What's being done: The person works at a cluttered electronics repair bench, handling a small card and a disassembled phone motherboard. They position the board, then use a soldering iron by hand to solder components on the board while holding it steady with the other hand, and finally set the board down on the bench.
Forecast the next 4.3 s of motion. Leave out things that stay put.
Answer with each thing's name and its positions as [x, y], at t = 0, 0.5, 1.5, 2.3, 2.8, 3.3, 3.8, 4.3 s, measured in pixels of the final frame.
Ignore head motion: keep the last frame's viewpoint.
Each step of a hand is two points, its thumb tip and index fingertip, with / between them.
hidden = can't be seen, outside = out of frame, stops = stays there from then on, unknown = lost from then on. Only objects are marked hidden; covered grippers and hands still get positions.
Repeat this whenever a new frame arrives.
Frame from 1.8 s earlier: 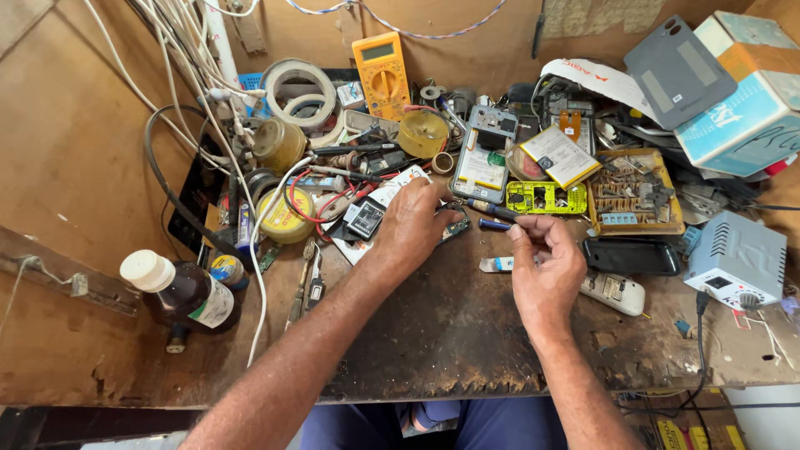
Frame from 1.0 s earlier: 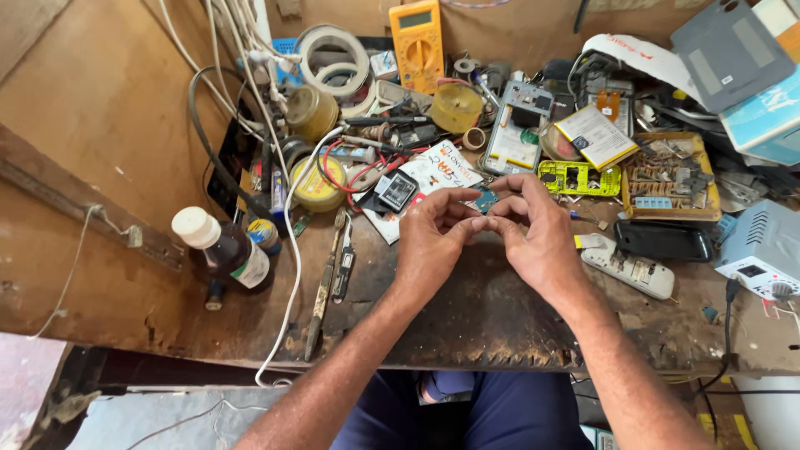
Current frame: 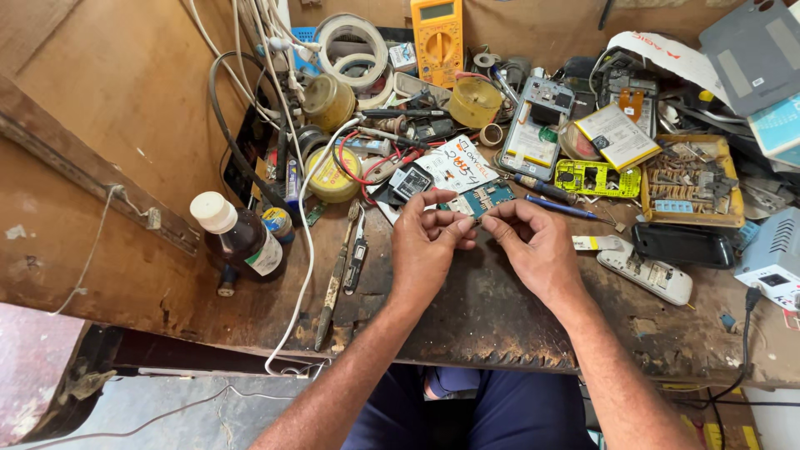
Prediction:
left hand: [466, 220]/[453, 197] [466, 220]/[455, 199] [462, 215]/[446, 189] [461, 218]/[440, 194] stops
right hand: [490, 221]/[490, 220] [486, 222]/[486, 225] [496, 212]/[491, 216] [488, 221]/[489, 220] [485, 223]/[484, 218] [479, 228]/[474, 217] [483, 224]/[475, 212] [488, 223]/[483, 216]

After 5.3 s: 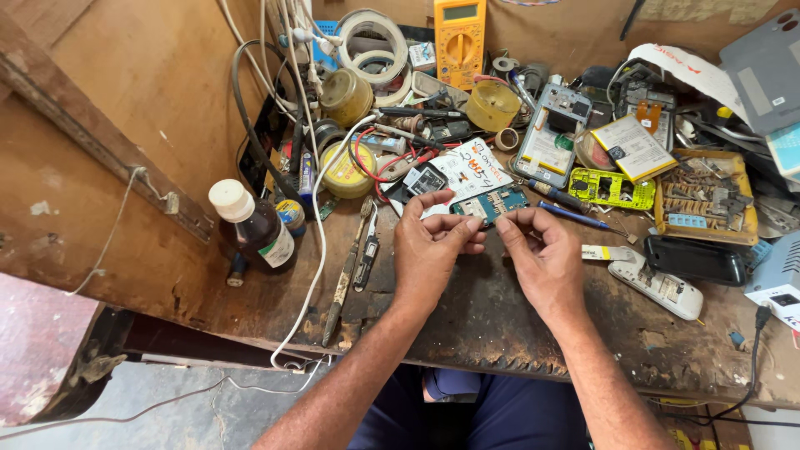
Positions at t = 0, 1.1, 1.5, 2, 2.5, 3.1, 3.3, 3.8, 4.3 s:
left hand: [472, 219]/[449, 195] [475, 221]/[449, 197] [475, 221]/[449, 199] [467, 217]/[443, 198] [472, 221]/[449, 200] [465, 225]/[442, 202] [463, 225]/[440, 202] [453, 212]/[426, 198] [452, 212]/[425, 202]
right hand: [501, 223]/[500, 223] [499, 218]/[498, 221] [491, 220]/[495, 231] [493, 219]/[492, 225] [489, 221]/[491, 230] [479, 222]/[487, 230] [479, 222]/[488, 230] [485, 219]/[482, 213] [480, 223]/[477, 214]

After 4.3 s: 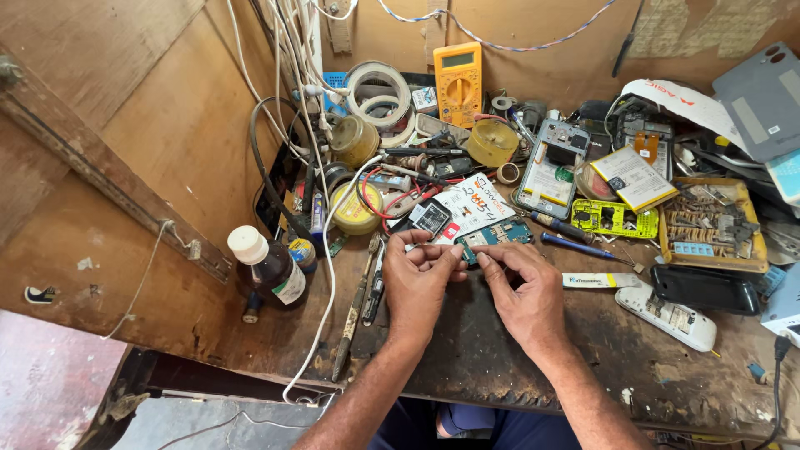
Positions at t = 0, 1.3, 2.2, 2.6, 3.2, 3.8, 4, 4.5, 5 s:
left hand: [456, 248]/[429, 238] [454, 247]/[428, 237] [456, 249]/[430, 238] [457, 249]/[430, 238] [456, 250]/[429, 239] [460, 253]/[435, 240] [462, 254]/[437, 243] [450, 237]/[420, 223] [452, 237]/[423, 222]

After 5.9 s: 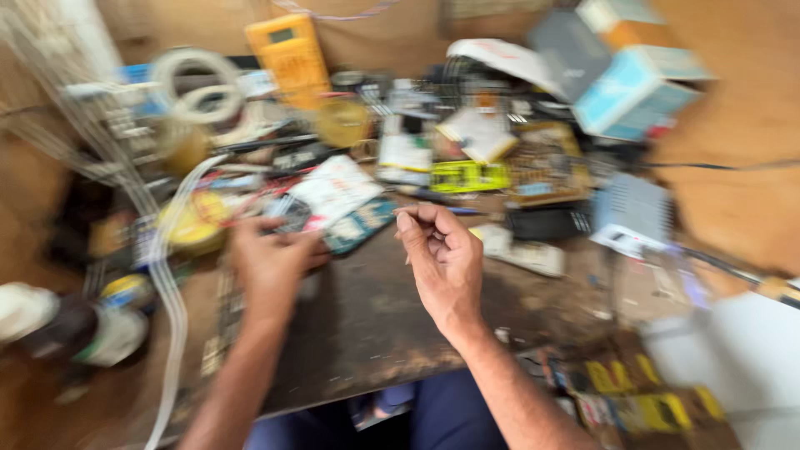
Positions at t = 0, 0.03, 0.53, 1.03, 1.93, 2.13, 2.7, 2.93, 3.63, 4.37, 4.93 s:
purple soldering iron: [689, 278] [689, 278] [689, 278] [595, 256] [409, 214] [412, 221] [400, 236] stops
right hand: [411, 225]/[407, 218] [433, 224]/[430, 217] [722, 304]/[716, 275] unknown

